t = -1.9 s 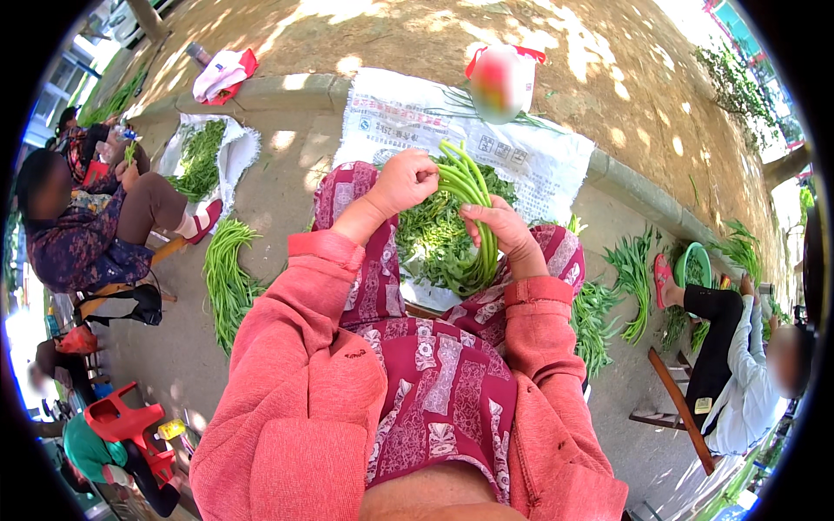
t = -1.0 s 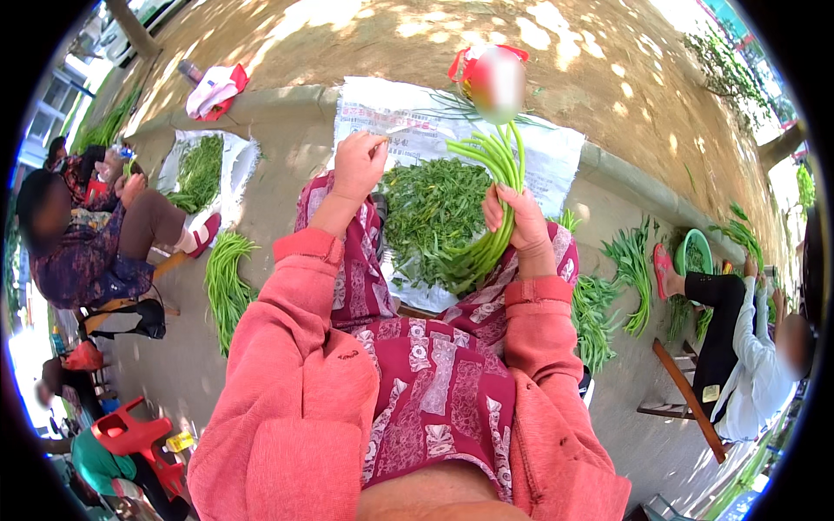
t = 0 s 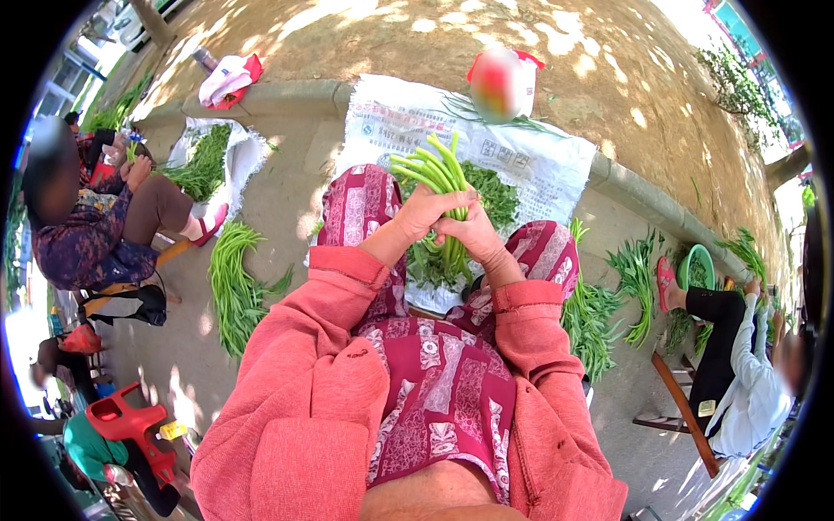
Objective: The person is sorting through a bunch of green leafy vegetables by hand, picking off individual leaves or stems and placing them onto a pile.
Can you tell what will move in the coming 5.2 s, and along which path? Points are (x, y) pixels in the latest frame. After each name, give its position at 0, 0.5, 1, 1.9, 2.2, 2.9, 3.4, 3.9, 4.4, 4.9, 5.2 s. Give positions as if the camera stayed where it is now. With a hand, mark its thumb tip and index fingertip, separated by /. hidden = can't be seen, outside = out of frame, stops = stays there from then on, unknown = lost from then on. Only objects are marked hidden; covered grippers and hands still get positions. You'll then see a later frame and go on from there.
bunch of green leafy stems: (453, 208) (413, 174) (430, 185) (433, 181) (427, 184) (442, 187) (443, 187) (448, 192) (443, 193) (447, 199) (449, 202)
left hand: (467, 196)/(472, 192) (398, 132)/(405, 143) (453, 169)/(449, 169) (453, 183)/(450, 178) (448, 185)/(443, 179) (463, 200)/(453, 180) (462, 201)/(452, 182) (465, 205)/(458, 179) (458, 207)/(458, 186) (459, 218)/(459, 191) (454, 220)/(457, 197)
right hand: (436, 222)/(435, 193) (477, 184)/(475, 172) (445, 214)/(454, 169) (420, 221)/(429, 194) (438, 228)/(444, 200) (448, 195)/(458, 194) (451, 194)/(460, 194) (468, 182)/(473, 185) (464, 189)/(468, 186) (485, 184)/(481, 180) (482, 185)/(481, 185)

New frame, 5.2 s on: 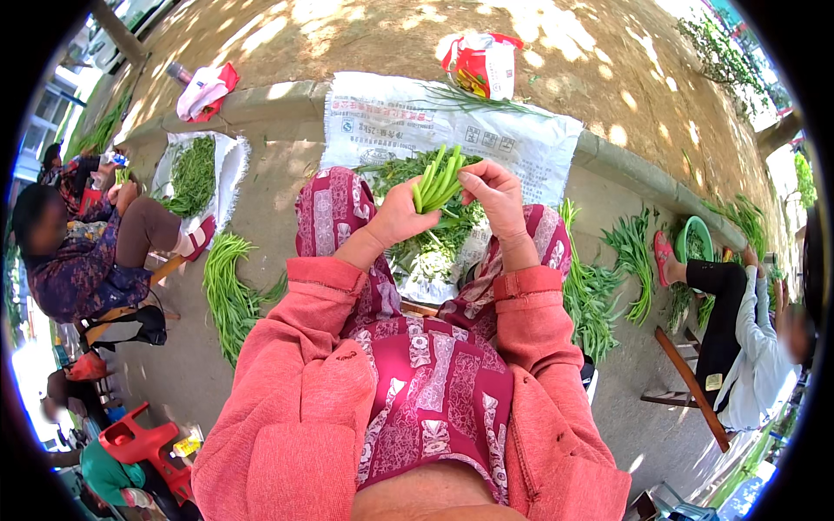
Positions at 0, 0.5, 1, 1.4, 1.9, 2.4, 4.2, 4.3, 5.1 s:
bunch of green leafy stems: (431, 195) (392, 174) (396, 177) (389, 172) (412, 185) (422, 199) (398, 213) stops
left hand: (438, 214)/(439, 190) (416, 172)/(409, 169) (416, 169)/(408, 168) (412, 168)/(404, 167) (432, 189)/(431, 178) (437, 213)/(434, 204) (418, 223)/(414, 216) stops
right hand: (464, 175)/(462, 176) (441, 194)/(445, 190) (410, 219)/(419, 212) (447, 197)/(455, 195) (430, 200)/(434, 195) (483, 169)/(479, 163) (467, 179)/(462, 171) (465, 181)/(459, 169) (451, 188)/(452, 180)

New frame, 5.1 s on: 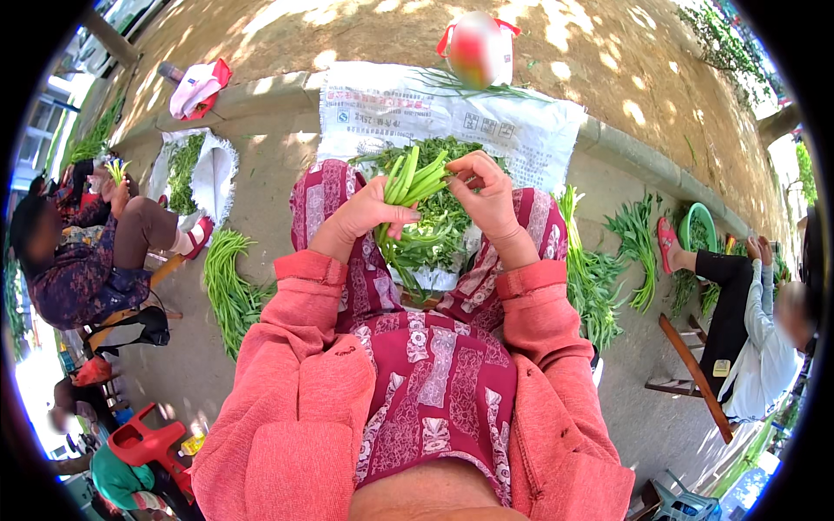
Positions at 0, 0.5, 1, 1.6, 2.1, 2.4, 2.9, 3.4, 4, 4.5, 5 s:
bunch of green leafy stems: (397, 206) (388, 205) (378, 206) (398, 206) (394, 208) (387, 205) (395, 212) stops
left hand: (416, 218)/(414, 209) (408, 211)/(406, 204) (395, 207)/(396, 204) (419, 208)/(417, 207) (412, 213)/(410, 210) (408, 209)/(405, 207) (415, 223)/(415, 213) (415, 221)/(413, 220) (411, 224)/(411, 221) (412, 229)/(410, 226) (421, 221)/(416, 219)
right hand: (451, 177)/(452, 168) (449, 187)/(449, 180) (439, 185)/(436, 179) (450, 175)/(448, 168) (510, 145)/(505, 142) (472, 156)/(473, 158) (462, 167)/(458, 151) (455, 175)/(449, 166) (489, 156)/(486, 146) (456, 183)/(444, 172) (469, 169)/(467, 163)

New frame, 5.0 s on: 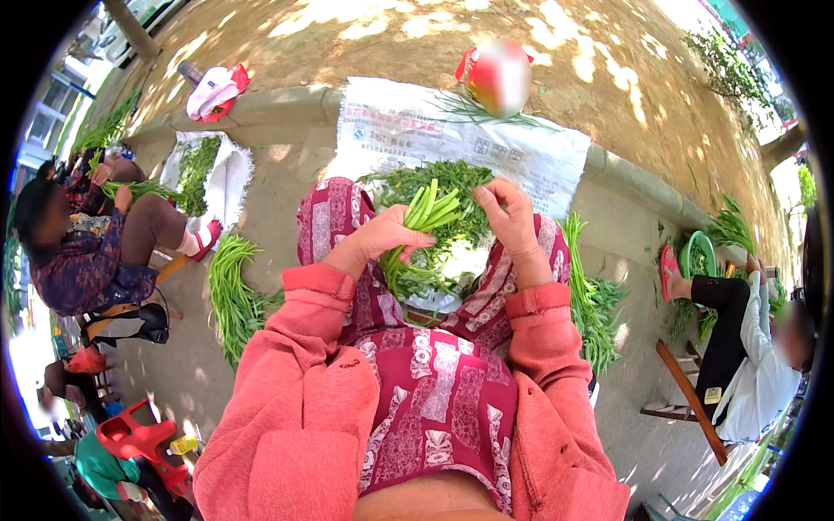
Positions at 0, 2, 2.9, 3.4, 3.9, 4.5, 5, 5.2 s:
bunch of green leafy stems: (405, 237) (406, 229) (399, 232) (401, 234) (399, 224) (406, 207) (425, 208) (426, 203)
left hand: (432, 242)/(427, 240) (433, 217)/(429, 221) (425, 222)/(424, 223) (430, 230)/(428, 233) (412, 207)/(413, 219) (417, 185)/(419, 186) (442, 195)/(443, 191) (446, 195)/(444, 189)
right hand: (480, 195)/(479, 189) (464, 201)/(462, 197) (458, 211)/(453, 203) (458, 214)/(457, 213) (484, 190)/(487, 186) (420, 229)/(430, 205) (423, 228)/(423, 199) (426, 224)/(418, 198)

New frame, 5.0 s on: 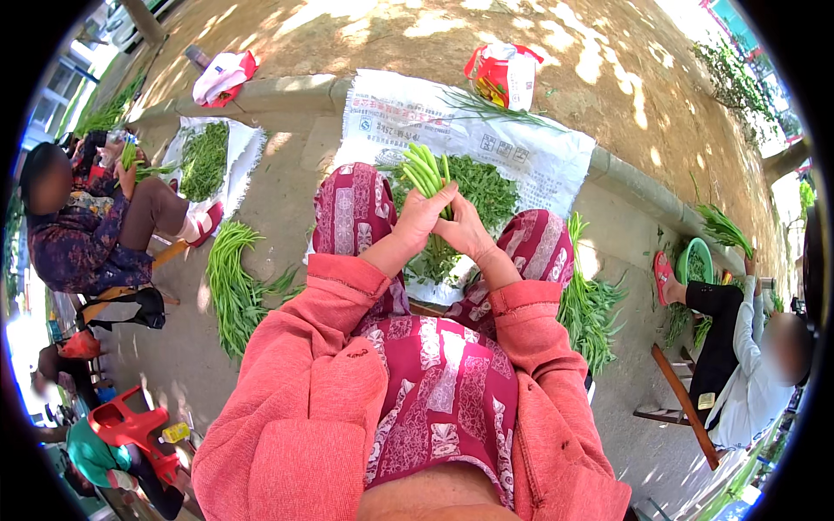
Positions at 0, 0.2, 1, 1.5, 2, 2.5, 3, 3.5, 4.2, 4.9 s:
bunch of green leafy stems: (434, 198) (435, 193) (463, 204) (453, 206) (455, 207) (452, 213) (466, 208) (464, 213) (475, 174) (452, 188)
left hand: (452, 186)/(452, 181) (455, 185)/(453, 180) (412, 180)/(401, 152) (411, 176)/(414, 164) (407, 182)/(404, 176) (413, 189)/(403, 189) (397, 149)/(393, 152) (428, 189)/(432, 179) (422, 145)/(424, 137) (396, 167)/(391, 164)
right hand: (431, 218)/(432, 189) (434, 214)/(427, 187) (448, 216)/(446, 203) (444, 224)/(444, 207) (447, 221)/(453, 205) (445, 226)/(451, 209) (455, 221)/(460, 209) (453, 227)/(459, 210) (467, 187)/(473, 170) (446, 199)/(451, 181)

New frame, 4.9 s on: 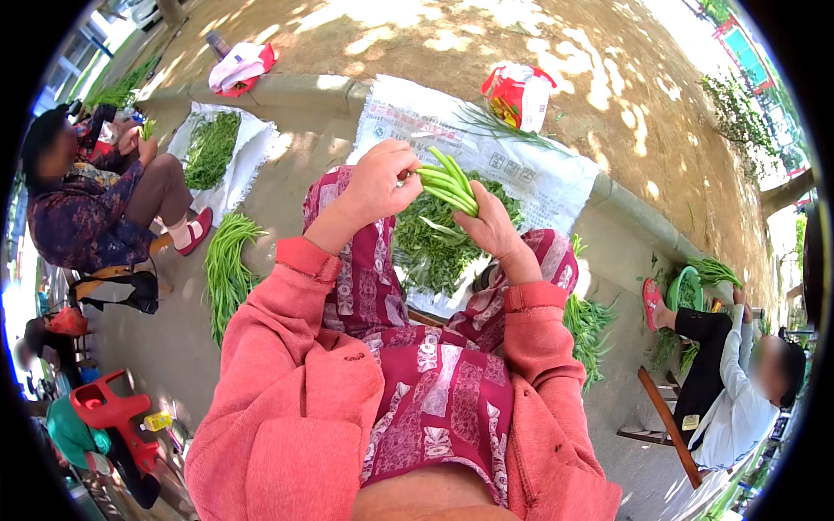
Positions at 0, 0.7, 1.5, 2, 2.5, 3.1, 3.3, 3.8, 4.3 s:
bunch of green leafy stems: (464, 203) (489, 204) (474, 214) (471, 218) (485, 210) (479, 216) (478, 218) (480, 217) (488, 217)
left hand: (416, 178)/(411, 174) (404, 162)/(395, 165) (430, 186)/(434, 180) (427, 196)/(424, 194) (414, 156)/(410, 158) (438, 191)/(439, 185) (436, 192)/(437, 189) (415, 156)/(414, 157) (426, 165)/(428, 162)
right hand: (458, 213)/(463, 196) (481, 217)/(486, 202) (469, 224)/(476, 209) (471, 226)/(476, 212) (478, 220)/(487, 208) stops

